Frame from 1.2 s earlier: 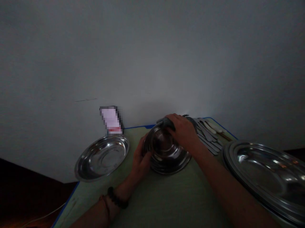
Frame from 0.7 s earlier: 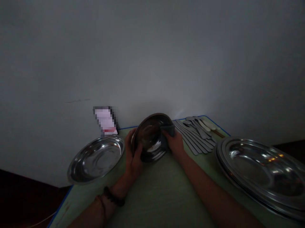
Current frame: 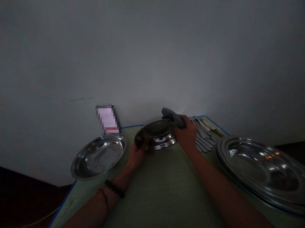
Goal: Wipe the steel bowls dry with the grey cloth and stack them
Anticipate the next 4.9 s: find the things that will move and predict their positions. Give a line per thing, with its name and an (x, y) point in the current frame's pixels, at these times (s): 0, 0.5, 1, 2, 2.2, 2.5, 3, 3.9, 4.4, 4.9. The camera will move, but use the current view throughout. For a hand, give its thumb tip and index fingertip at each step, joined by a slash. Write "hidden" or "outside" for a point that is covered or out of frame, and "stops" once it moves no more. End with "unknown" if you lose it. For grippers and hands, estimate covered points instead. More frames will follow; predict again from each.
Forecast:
round steel bowl: (157, 135) (157, 130) (154, 127) (144, 102) (141, 114) (145, 111) (138, 96) (140, 125) (144, 115) (137, 93)
grey cloth: (173, 118) (175, 129) (171, 133) (164, 104) (159, 101) (165, 94) (155, 108) (166, 110) (168, 93) (161, 107)
right hand: (172, 123)/(171, 118) (170, 127)/(171, 128) (166, 129)/(165, 136) (156, 103)/(160, 105) (153, 106)/(156, 106) (155, 100)/(160, 102) (149, 103)/(150, 105) (162, 115)/(158, 109) (162, 94)/(165, 100) (153, 105)/(153, 111)

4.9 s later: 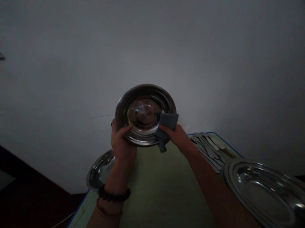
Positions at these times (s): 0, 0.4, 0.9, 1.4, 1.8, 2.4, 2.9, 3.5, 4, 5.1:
round steel bowl: (145, 115) (159, 136) (143, 112) (153, 138) (140, 114) (146, 123) (146, 113) (152, 121) (153, 150) (151, 138)
grey cloth: (166, 127) (173, 118) (168, 120) (169, 117) (166, 121) (173, 115) (173, 118) (174, 122) (167, 128) (171, 117)
right hand: (159, 125)/(159, 129) (172, 123)/(169, 123) (163, 118)/(166, 128) (166, 122)/(171, 122) (163, 116)/(161, 131) (165, 121)/(167, 115) (168, 117)/(172, 112) (169, 120)/(173, 115) (164, 128)/(167, 129) (164, 120)/(172, 123)

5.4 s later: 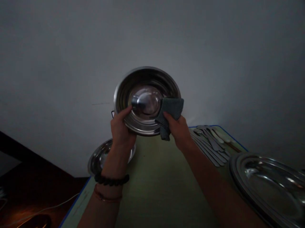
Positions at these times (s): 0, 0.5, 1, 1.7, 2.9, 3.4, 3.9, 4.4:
round steel bowl: (147, 101) (156, 121) (152, 99) (150, 101) (154, 116) (162, 134) (159, 123) (167, 139)
grey cloth: (170, 112) (182, 107) (176, 110) (169, 112) hidden (167, 111) (176, 109) (171, 125)
left hand: (131, 104)/(131, 101) (146, 114)/(148, 106) (140, 106)/(136, 87) (139, 106)/(144, 105) (139, 109)/(144, 112) (152, 115)/(158, 119) (145, 111)/(152, 112) (154, 133)/(161, 130)
right hand: (165, 110)/(165, 113) (173, 108)/(178, 111) (168, 109)/(171, 109) (163, 112)/(162, 111) unknown

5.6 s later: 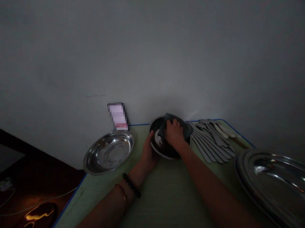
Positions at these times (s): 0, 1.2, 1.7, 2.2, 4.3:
round steel bowl: (169, 137) (168, 137) (162, 132) stops
grey cloth: (175, 125) (168, 125) (177, 128) (154, 134) (174, 137)
left hand: (154, 131)/(162, 129) (149, 129)/(159, 127) (146, 127)/(154, 125) (142, 127)/(151, 127) (147, 130)/(151, 127)
right hand: (166, 128)/(167, 124) (154, 132)/(154, 129) (168, 140)/(166, 139) (144, 139)/(143, 141) (163, 145)/(165, 142)

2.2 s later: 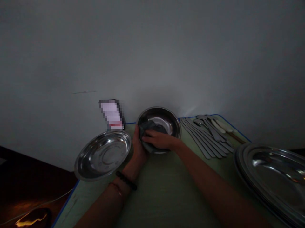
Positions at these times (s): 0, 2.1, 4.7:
grey cloth: (152, 132) (172, 134) (166, 137)
left hand: (139, 126)/(148, 125) (145, 128)/(149, 125) (144, 125)/(149, 121)
right hand: (142, 138)/(141, 140) (162, 143)/(163, 140) (168, 143)/(165, 140)

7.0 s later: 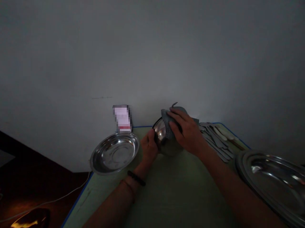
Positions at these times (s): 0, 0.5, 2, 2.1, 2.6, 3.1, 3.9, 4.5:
round steel bowl: (169, 135) (176, 135) (181, 141) (180, 142) (177, 150) (173, 150) (168, 151) (170, 161)
grey cloth: (175, 119) (179, 121) (184, 126) (184, 131) (190, 145) (185, 143) (184, 142) (184, 140)
left hand: (154, 129)/(155, 141) (159, 126)/(159, 140) (162, 124)/(161, 136) (161, 123)/(161, 136) (173, 129)/(170, 140) (169, 127)/(163, 140) (168, 127)/(160, 141) (170, 131)/(161, 143)
right hand: (172, 122)/(168, 113) (172, 121)/(175, 116) (185, 111)/(186, 101) (182, 114)/(180, 105) (177, 123)/(171, 113) (176, 123)/(175, 121) (176, 123)/(177, 120) (176, 121)/(175, 121)

